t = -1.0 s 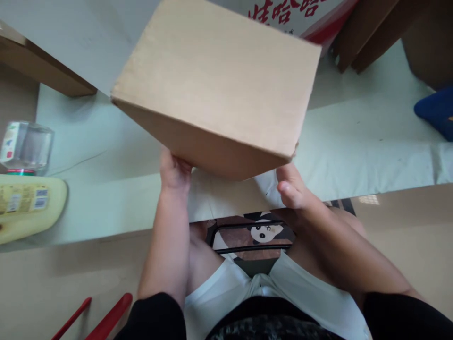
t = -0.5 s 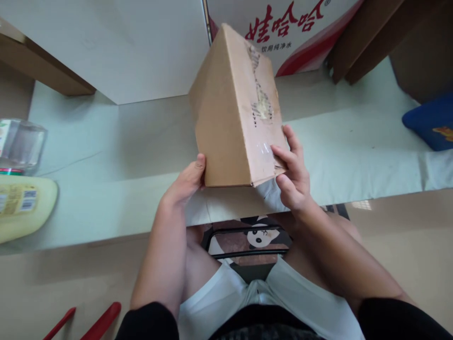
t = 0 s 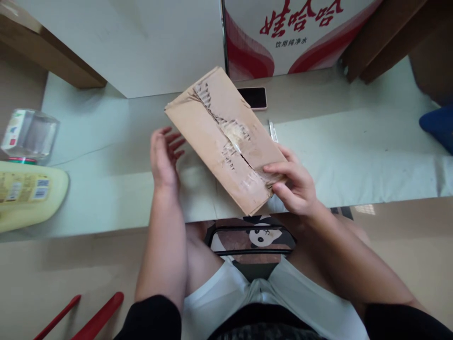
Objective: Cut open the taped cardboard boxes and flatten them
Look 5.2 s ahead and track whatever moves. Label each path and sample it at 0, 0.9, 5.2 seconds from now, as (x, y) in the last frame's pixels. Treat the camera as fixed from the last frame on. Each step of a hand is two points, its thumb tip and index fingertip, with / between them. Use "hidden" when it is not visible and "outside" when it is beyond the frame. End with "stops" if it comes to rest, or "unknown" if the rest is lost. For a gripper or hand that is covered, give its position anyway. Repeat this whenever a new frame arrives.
brown cardboard box with torn tape: (226, 140) (225, 160) hidden
white utility knife: (273, 132) (273, 132) (305, 143)
right hand: (270, 188)/(260, 173) (270, 192)/(256, 182) (277, 160)/(278, 148)

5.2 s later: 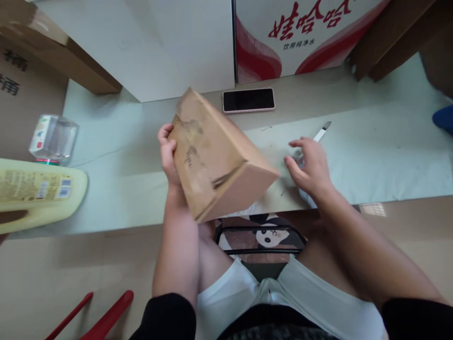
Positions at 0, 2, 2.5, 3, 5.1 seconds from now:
brown cardboard box with torn tape: hidden (252, 146) (243, 148) (265, 175) hidden
right hand: (287, 158)/(287, 146) (310, 155)/(296, 155) (314, 153)/(303, 161) (303, 150)/(296, 150) unknown

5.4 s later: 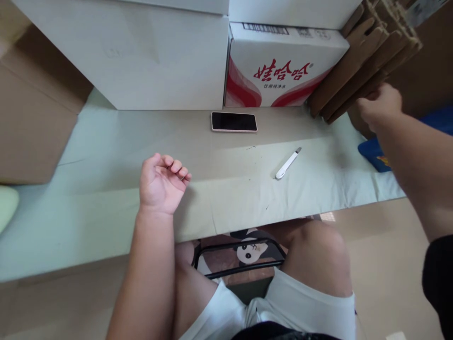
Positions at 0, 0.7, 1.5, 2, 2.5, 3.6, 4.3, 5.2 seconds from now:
brown cardboard box with torn tape: (372, 80) (353, 103) stops
brown taped cardboard box: (35, 109) (35, 109) outside outside (171, 223) (258, 173) (255, 144) (256, 177)
left hand: (160, 150)/(166, 167) (52, 182)/(66, 191) outside/(19, 232) outside outside/(60, 189) (199, 170)/(190, 156) unknown
right hand: (353, 97)/(358, 104) (242, 165)/(228, 158) outside outside (233, 233)/(235, 230) (293, 187)/(270, 177) (262, 199)/(252, 166) (265, 197)/(255, 182)

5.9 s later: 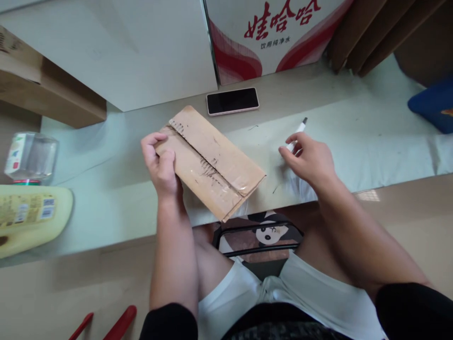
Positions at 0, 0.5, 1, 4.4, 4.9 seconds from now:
brown taped cardboard box: (209, 162) (212, 152) (212, 152) (230, 153) (206, 150)
white utility knife: (297, 135) (270, 208) hidden (299, 137) (299, 137)
right hand: (283, 150)/(286, 147) (277, 228)/(273, 229) unknown

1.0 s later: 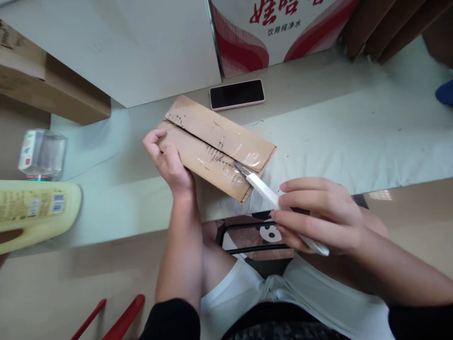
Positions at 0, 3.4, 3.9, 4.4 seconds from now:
brown taped cardboard box: (214, 149) (233, 150) (208, 146) (205, 142)

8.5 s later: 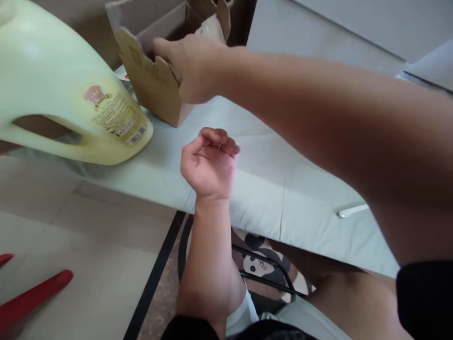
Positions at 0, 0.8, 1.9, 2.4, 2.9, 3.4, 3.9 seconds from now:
brown cardboard box with ragged flaps: (163, 66) (299, 184) (270, 184) (276, 186) (255, 139) (298, 146) (248, 164)
left hand: (199, 133)/(210, 146) (307, 139)/(306, 129) (333, 157)/(332, 152) (324, 159)/(332, 157) (294, 135)/(285, 142) (329, 177)/(304, 197) (323, 149)/(311, 133)
right hand: (193, 82)/(177, 68) (433, 242)/(410, 207) (383, 235)/(368, 215) (385, 238)/(373, 213) (339, 223)/(352, 193) (386, 225)/(392, 192) (381, 226)/(357, 202)

